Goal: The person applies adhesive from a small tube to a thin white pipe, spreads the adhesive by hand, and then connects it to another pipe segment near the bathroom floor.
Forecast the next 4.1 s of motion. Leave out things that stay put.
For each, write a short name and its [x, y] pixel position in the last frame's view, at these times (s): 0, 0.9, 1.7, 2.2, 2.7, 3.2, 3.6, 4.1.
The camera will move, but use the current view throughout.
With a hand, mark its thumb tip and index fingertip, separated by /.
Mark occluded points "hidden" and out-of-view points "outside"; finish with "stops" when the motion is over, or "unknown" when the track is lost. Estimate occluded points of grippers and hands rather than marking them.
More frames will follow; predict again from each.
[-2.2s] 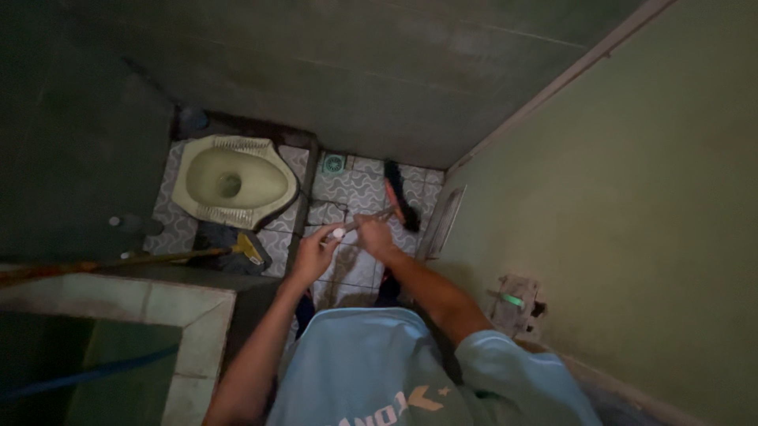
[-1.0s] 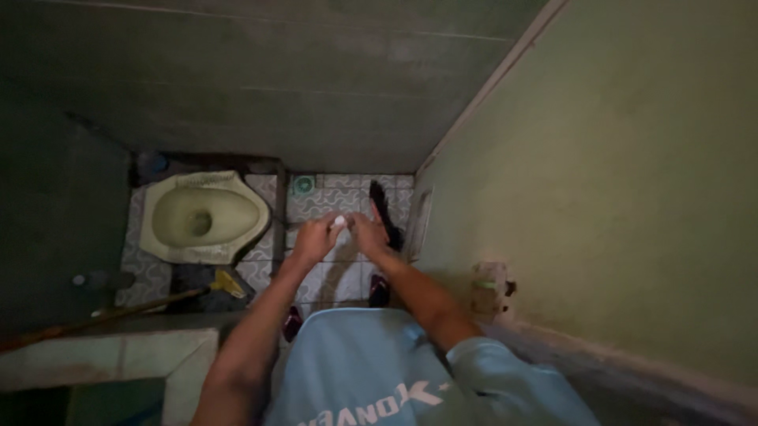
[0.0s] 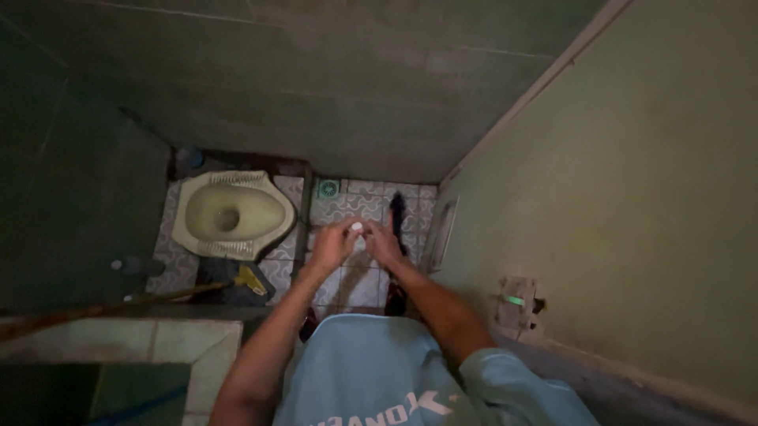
broom with red head and black bristles: [392, 226] [395, 219] [371, 226] [386, 222] [392, 235] [357, 215] [405, 216] [359, 216]
left hand: [359, 229]/[360, 217] [321, 239]/[319, 227] [318, 251]/[314, 244] [311, 224]/[309, 213] [321, 244]/[321, 235] [313, 228]/[310, 216] [352, 248]/[350, 242] [314, 232]/[314, 223]
right hand: [366, 232]/[361, 226] [344, 237]/[337, 223] [327, 247]/[327, 242] [332, 229]/[332, 219] [337, 242]/[334, 234] [324, 229]/[321, 223] [357, 237]/[357, 233] [329, 234]/[324, 228]

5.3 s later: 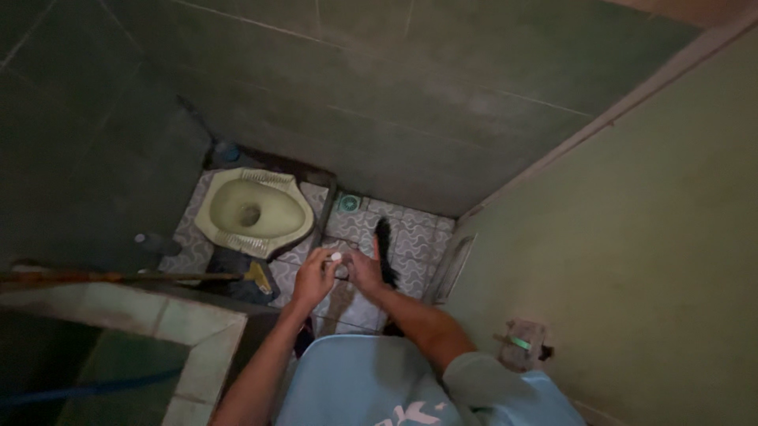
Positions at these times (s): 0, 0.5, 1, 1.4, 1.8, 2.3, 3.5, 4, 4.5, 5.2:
broom with red head and black bristles: [378, 253] [400, 259] [392, 259] [392, 262] [411, 263] [394, 267] [401, 256] [427, 256] [399, 249] [409, 259]
left hand: [337, 261]/[335, 252] [352, 260]/[353, 249] [348, 259]/[342, 254] [336, 254]/[333, 255] [350, 259]/[342, 257] [350, 264]/[349, 258] [352, 269]/[354, 259] [376, 266]/[381, 257] [376, 263]/[376, 254] [358, 267]/[360, 255]
right hand: [345, 262]/[345, 256] [361, 268]/[361, 259] [342, 274]/[342, 272] [348, 258]/[346, 257] [361, 264]/[357, 251] [346, 271]/[349, 259] [369, 263]/[370, 258] [393, 257]/[394, 253] [375, 259]/[377, 250] [365, 257]/[371, 251]

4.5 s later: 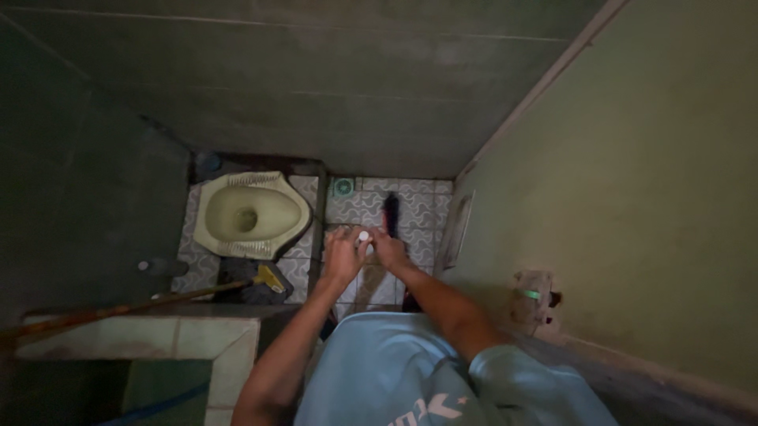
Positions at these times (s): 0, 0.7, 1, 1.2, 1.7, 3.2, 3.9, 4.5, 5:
broom with red head and black bristles: [387, 222] [400, 230] [355, 220] [351, 212] [397, 223] [378, 224] [403, 238] [356, 219] [405, 229]
left hand: [364, 241]/[363, 232] [350, 249]/[349, 236] [339, 240]/[335, 229] [337, 237]/[334, 225] [339, 252]/[336, 242] [323, 233]/[321, 220] [336, 242]/[338, 232] [322, 231]/[318, 219] [351, 247]/[352, 236]
right hand: [367, 237]/[367, 228] [357, 238]/[362, 231] [341, 242]/[339, 228] [343, 240]/[340, 227] [355, 238]/[355, 237] [333, 238]/[332, 227] [360, 248]/[360, 239] [340, 233]/[337, 226] [366, 239]/[368, 237]

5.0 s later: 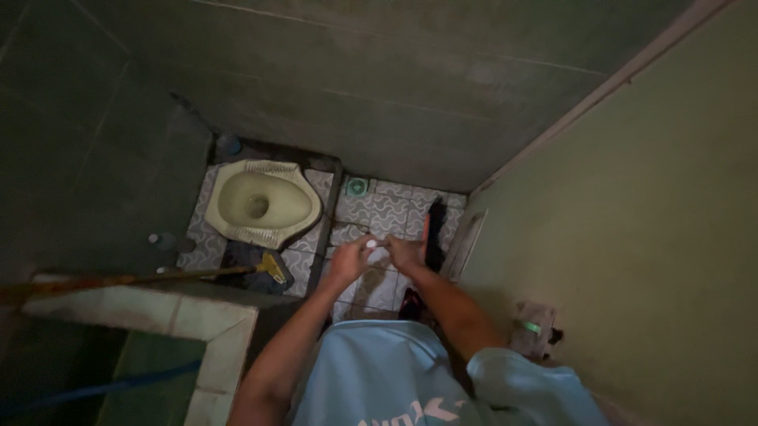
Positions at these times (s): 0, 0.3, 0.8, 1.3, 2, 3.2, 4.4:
broom with red head and black bristles: [426, 239] [388, 230] [388, 224] [426, 243] [416, 218] [371, 206] [377, 219]
left hand: [372, 249]/[374, 239] [338, 242]/[338, 232] [350, 226]/[350, 212] [355, 248]/[356, 238] [352, 215]/[351, 207] [342, 223]/[337, 214] [332, 228]/[331, 216]
right hand: [386, 243]/[387, 241] [352, 242]/[350, 232] [364, 232]/[361, 226] [375, 250]/[373, 237] [372, 220]/[374, 213] [350, 220]/[352, 222] [348, 230]/[346, 222]

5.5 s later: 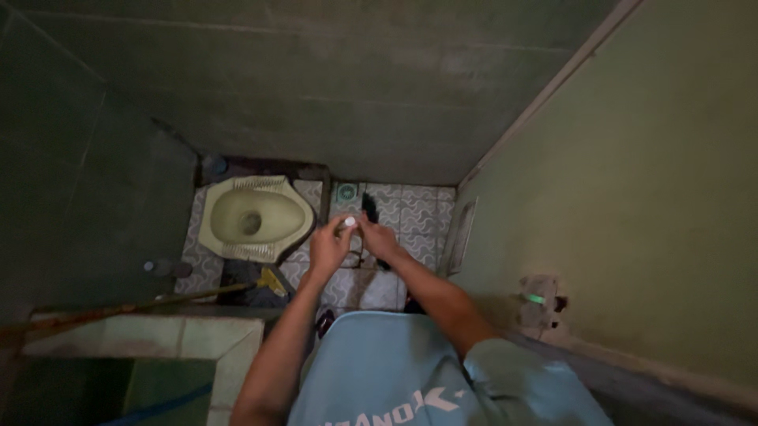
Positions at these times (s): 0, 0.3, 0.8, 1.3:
broom with red head and black bristles: [371, 219] [400, 213] [414, 219] [379, 199]
left hand: [354, 226]/[349, 215] [359, 216]/[354, 206] [361, 221]/[358, 213] [360, 213]/[358, 200]
right hand: [364, 231]/[356, 216] [375, 220]/[374, 208] [373, 225]/[374, 220] [365, 216]/[364, 210]

